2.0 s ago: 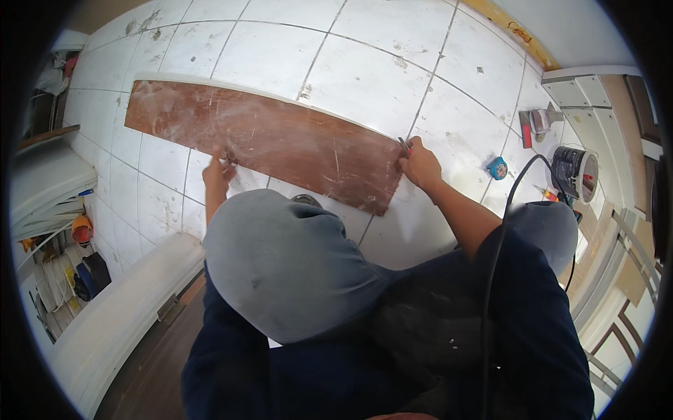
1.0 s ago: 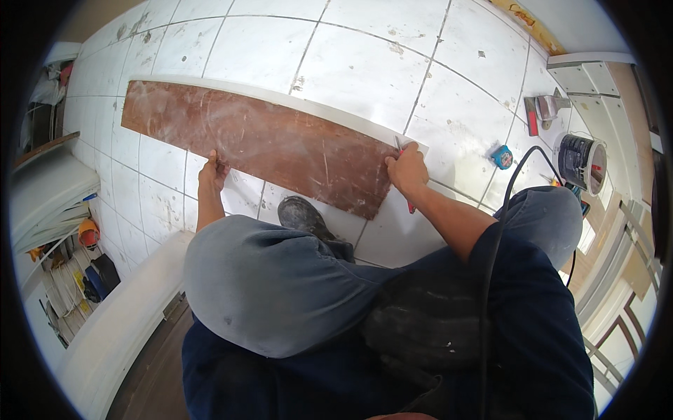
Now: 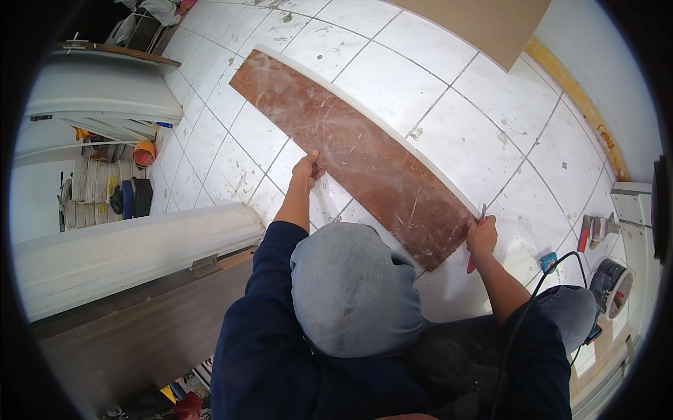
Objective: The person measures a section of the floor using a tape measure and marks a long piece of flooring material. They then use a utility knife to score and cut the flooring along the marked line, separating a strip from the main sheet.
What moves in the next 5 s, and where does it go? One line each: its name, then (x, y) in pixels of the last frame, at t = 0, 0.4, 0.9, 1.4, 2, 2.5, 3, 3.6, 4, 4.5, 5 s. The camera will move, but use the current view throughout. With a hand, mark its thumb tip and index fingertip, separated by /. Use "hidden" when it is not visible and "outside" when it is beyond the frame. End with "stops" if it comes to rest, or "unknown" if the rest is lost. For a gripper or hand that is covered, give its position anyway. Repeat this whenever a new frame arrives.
long brown wooden plank: (348, 150) (346, 149) (360, 158) (358, 158) (347, 147) (348, 147) (355, 156) (356, 155) (354, 153) (357, 146) (348, 145)
red utility knife: (480, 225) (476, 221) (476, 219) (475, 218) (476, 218) (476, 217) (473, 216) (472, 217) (470, 215) (480, 219) (477, 217)
left hand: (318, 150)/(318, 155) (312, 147)/(313, 151) (309, 146)/(310, 150) (307, 144)/(308, 150) (309, 146)/(310, 151) (306, 145)/(307, 151) (300, 144)/(302, 150) (304, 145)/(306, 148) (301, 143)/(303, 146) (316, 144)/(316, 149) (309, 145)/(310, 149)
right hand: (471, 223)/(483, 224) (467, 219)/(478, 221) (466, 218)/(478, 221) (465, 218)/(477, 217) stops

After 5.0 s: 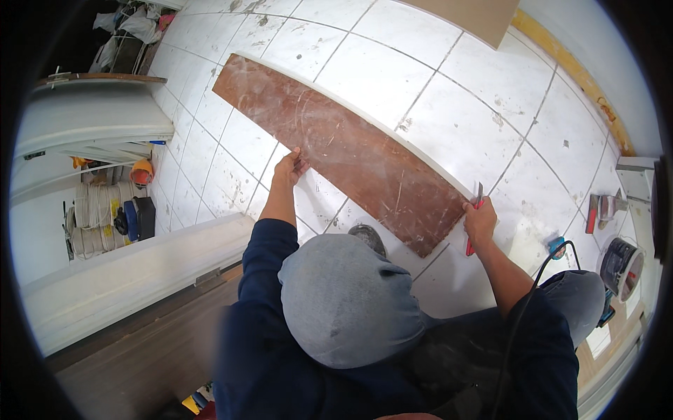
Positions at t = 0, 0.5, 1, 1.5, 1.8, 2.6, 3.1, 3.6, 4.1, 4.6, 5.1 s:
long brown wooden plank: (335, 144) (333, 150) (334, 146) (336, 147) (347, 152) (347, 152) (346, 151) (341, 155) (346, 153) (338, 144) (320, 135)
red utility knife: (477, 205) (472, 204) (477, 204) (476, 205) (476, 203) (474, 211) (469, 225) (459, 226) (474, 213) (473, 207) (487, 219)
left hand: (298, 148)/(300, 152) (293, 153)/(295, 155) (297, 149)/(299, 153) (297, 149)/(298, 154) (297, 146)/(286, 151) (349, 142)/(314, 108) (340, 135)/(307, 111) (314, 170)/(316, 175) (316, 169)/(318, 171) (319, 160)/(288, 153) (324, 122)/(289, 98)
right hand: (468, 204)/(474, 205) (461, 205)/(468, 204) (465, 206)/(472, 206) (466, 204)/(473, 205) (461, 203)/(470, 204) (464, 210)/(472, 210) (456, 224)/(470, 221) (452, 223)/(466, 212) (462, 210)/(469, 210) (462, 203)/(471, 203) (477, 217)/(482, 216)

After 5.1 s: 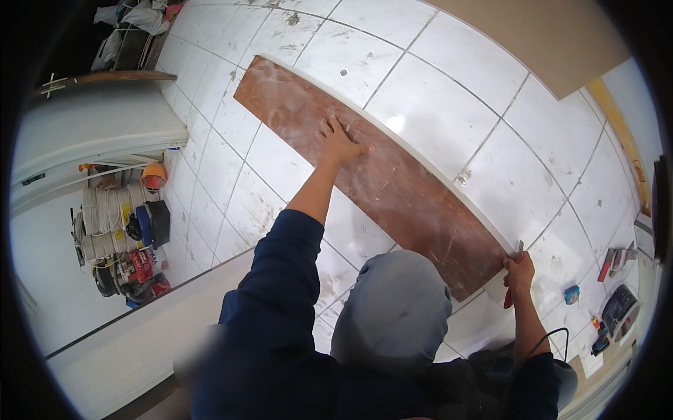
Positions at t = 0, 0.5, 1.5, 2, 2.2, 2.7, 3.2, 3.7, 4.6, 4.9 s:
long brown wooden plank: (365, 166) (360, 164) (364, 167) (368, 166) (367, 168) (364, 168) (400, 185) (389, 187) (372, 178) (380, 182)
red utility knife: (517, 260) (515, 256) (517, 256) (518, 258) (518, 257) (518, 257) (522, 261) (515, 256) (538, 225) (516, 271)
left hand: (371, 152)/(329, 118) (288, 132)/(285, 141) (289, 138)/(288, 143) (294, 136)/(295, 139) (294, 137)/(294, 140) (293, 137)/(292, 140) (316, 130)/(289, 133) (360, 133)/(319, 102) (365, 138)/(323, 106) (354, 137)/(322, 102)
right hand: (508, 258)/(513, 257) (505, 260)/(510, 256) (507, 260)/(512, 257) (508, 262)/(513, 258) (507, 261)/(513, 257) (507, 261)/(513, 257) (510, 262)/(515, 264) (503, 261)/(508, 259) (532, 227)/(533, 234) (507, 270)/(504, 275)

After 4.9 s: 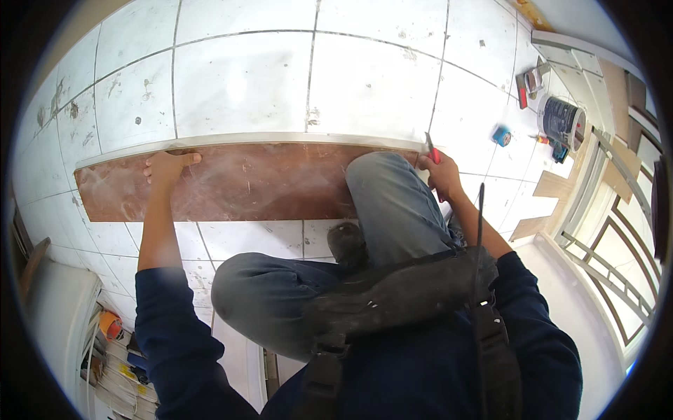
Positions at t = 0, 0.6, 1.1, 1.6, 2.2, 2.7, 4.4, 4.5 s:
long brown wooden plank: (246, 182) (251, 170) (231, 167) (239, 162) (241, 167) (243, 166) (253, 172) (253, 172)
red utility knife: (433, 154) (430, 144) (422, 140) (430, 137) (430, 143) (434, 143) stops
left hand: (196, 160)/(149, 154) (194, 147)/(152, 129) (190, 142)/(145, 136) (184, 188)/(186, 200) (177, 198)/(181, 201) (178, 197)/(183, 198) (171, 200)/(175, 201) (170, 201)/(174, 201)
right hand: (423, 160)/(424, 164) (417, 152)/(422, 155) (410, 147)/(412, 140) (418, 145)/(419, 137) (416, 151)/(416, 144) (421, 151)/(418, 143) (423, 155)/(419, 149) (423, 155)/(419, 149)

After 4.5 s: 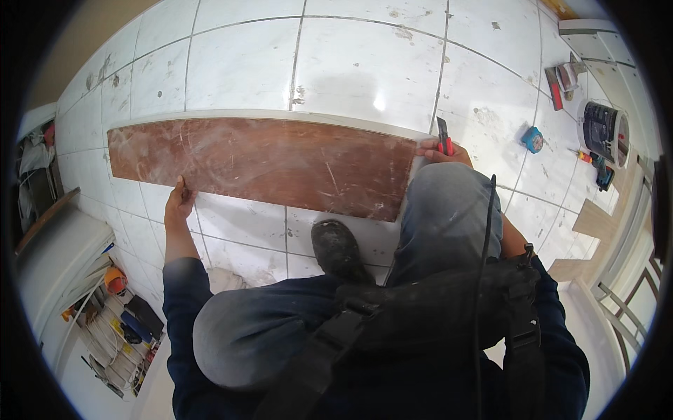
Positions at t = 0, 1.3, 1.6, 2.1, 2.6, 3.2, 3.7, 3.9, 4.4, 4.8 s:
long brown wooden plank: (258, 161) (257, 163) (258, 163) (258, 162) (256, 150) (248, 152) (231, 158) stops
red utility knife: (445, 143) (443, 143) (444, 143) (445, 143) (453, 140) (457, 142) (458, 146) (446, 136) (291, 63) (181, 80)
left hand: (181, 175)/(185, 177) (179, 176)/(185, 177) (180, 176)/(185, 177) (180, 175)/(186, 177) (181, 182)/(185, 184) (185, 170)/(160, 180) (190, 137)/(151, 134) (192, 138)/(152, 136) (199, 140)/(160, 137) (165, 131)/(147, 132)
right hand: (427, 153)/(424, 146) (425, 153)/(423, 148) (426, 152)/(423, 147) (428, 152)/(424, 147) (426, 148)/(422, 147) (442, 146)/(437, 144) (444, 151)/(440, 151) (437, 140)/(438, 143) (286, 69)/(289, 68) (180, 88)/(184, 79)

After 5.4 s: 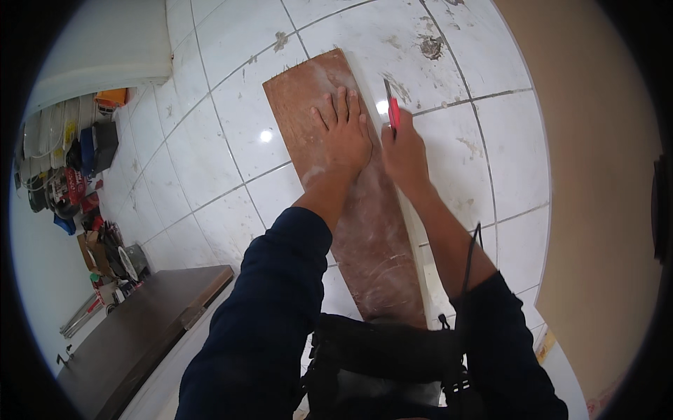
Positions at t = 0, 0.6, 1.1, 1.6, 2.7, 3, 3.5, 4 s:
red utility knife: (393, 111) (358, 65) (355, 64) (371, 100) (415, 249) (412, 252) (416, 260) (426, 323)
left hand: (362, 117)/(351, 93) (366, 120)/(356, 96) (365, 119)/(357, 98) (368, 117)/(354, 90) (363, 108)/(351, 85) (383, 162)/(370, 137) (390, 191)/(378, 168) (381, 182)/(371, 161)
right hand: (385, 129)/(396, 116) (354, 90)/(371, 76) (351, 88)/(366, 79) (366, 113)/(381, 112) (416, 267)/(422, 257) (415, 270)/(418, 262) (417, 280)/(421, 272) (427, 335)/(429, 331)

